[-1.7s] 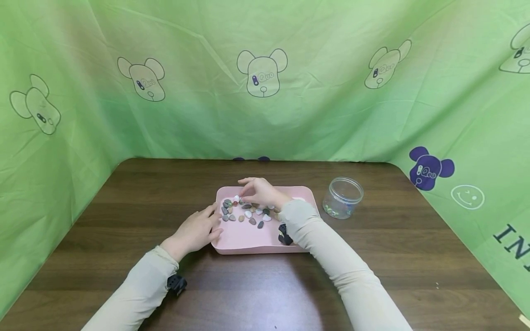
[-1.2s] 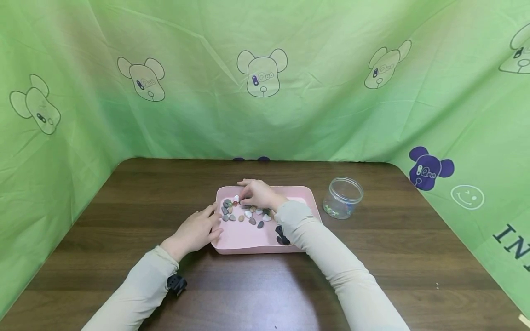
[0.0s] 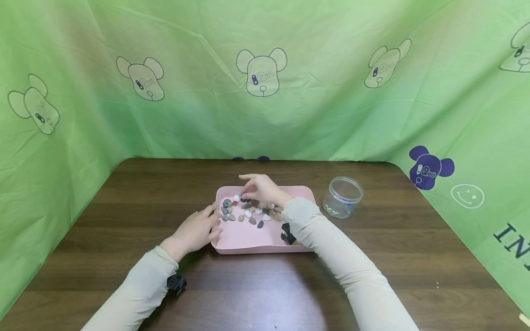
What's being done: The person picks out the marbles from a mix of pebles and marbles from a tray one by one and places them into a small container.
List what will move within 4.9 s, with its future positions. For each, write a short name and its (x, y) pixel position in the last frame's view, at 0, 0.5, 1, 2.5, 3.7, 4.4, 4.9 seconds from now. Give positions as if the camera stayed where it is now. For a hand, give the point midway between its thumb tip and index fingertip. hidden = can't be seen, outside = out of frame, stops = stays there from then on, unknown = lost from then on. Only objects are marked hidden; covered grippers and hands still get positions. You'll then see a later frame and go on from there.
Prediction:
green glass marble: (242, 198) (247, 194) (253, 191) (276, 187) (305, 187) (324, 185) (337, 184)
right hand: (256, 196) (261, 193) (267, 191) (291, 187) (320, 187) (340, 186) (353, 185)

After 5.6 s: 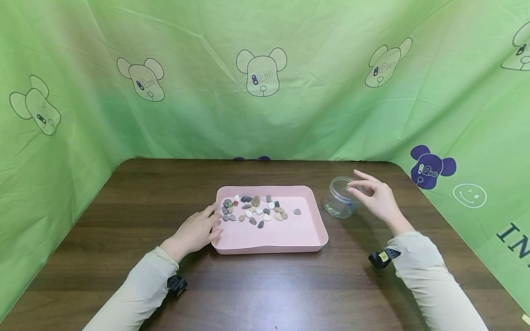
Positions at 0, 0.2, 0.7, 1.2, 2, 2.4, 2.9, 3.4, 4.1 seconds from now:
right hand: (363, 188) (364, 187) (369, 188) (373, 187) (324, 177) (301, 179) (276, 188) (261, 193) (252, 197)

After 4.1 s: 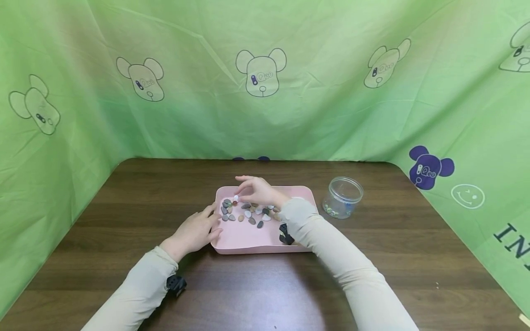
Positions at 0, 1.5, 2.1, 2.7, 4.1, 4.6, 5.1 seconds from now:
red glass marble: (235, 203) (236, 199) (241, 196) (248, 192) (270, 185) (278, 187) (286, 187)
right hand: (251, 197) (250, 200) (254, 196) (262, 193) (285, 187) (294, 188) (302, 190)

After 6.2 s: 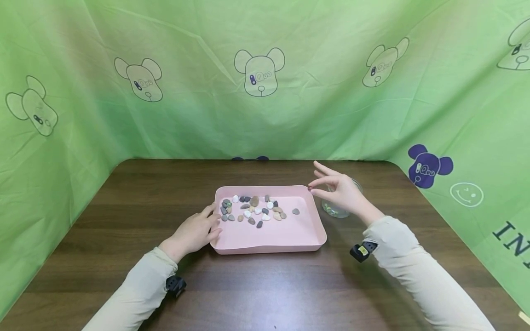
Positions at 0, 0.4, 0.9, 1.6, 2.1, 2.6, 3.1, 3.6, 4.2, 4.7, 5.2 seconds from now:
red glass marble: (310, 188) (325, 186) (338, 183) hidden hidden hidden hidden hidden hidden hidden hidden
right hand: (324, 190) (340, 187) (351, 184) (353, 184) (346, 181) (308, 179) (281, 179) (265, 185) (252, 193) (245, 199) (243, 203)

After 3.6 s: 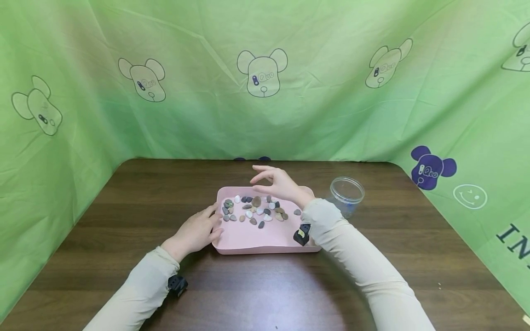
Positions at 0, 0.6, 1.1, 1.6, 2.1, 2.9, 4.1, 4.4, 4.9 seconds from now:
green glass marble: (229, 204) (229, 204) (229, 204) (230, 203) (231, 203) (235, 198) (250, 192) (254, 190) (261, 189)
right hand: (267, 186) (254, 193) (247, 200) (245, 203) (246, 204) (249, 197) (265, 191) (270, 191) (277, 190)

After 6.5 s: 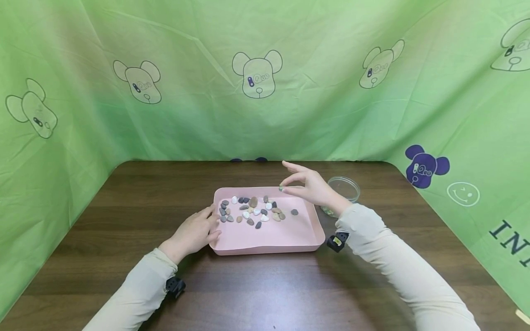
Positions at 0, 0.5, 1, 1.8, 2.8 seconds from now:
green glass marble: (281, 188) (290, 189) (300, 189) (319, 188) (340, 186)
right hand: (297, 189) (306, 189) (316, 191) (334, 190) (354, 188)

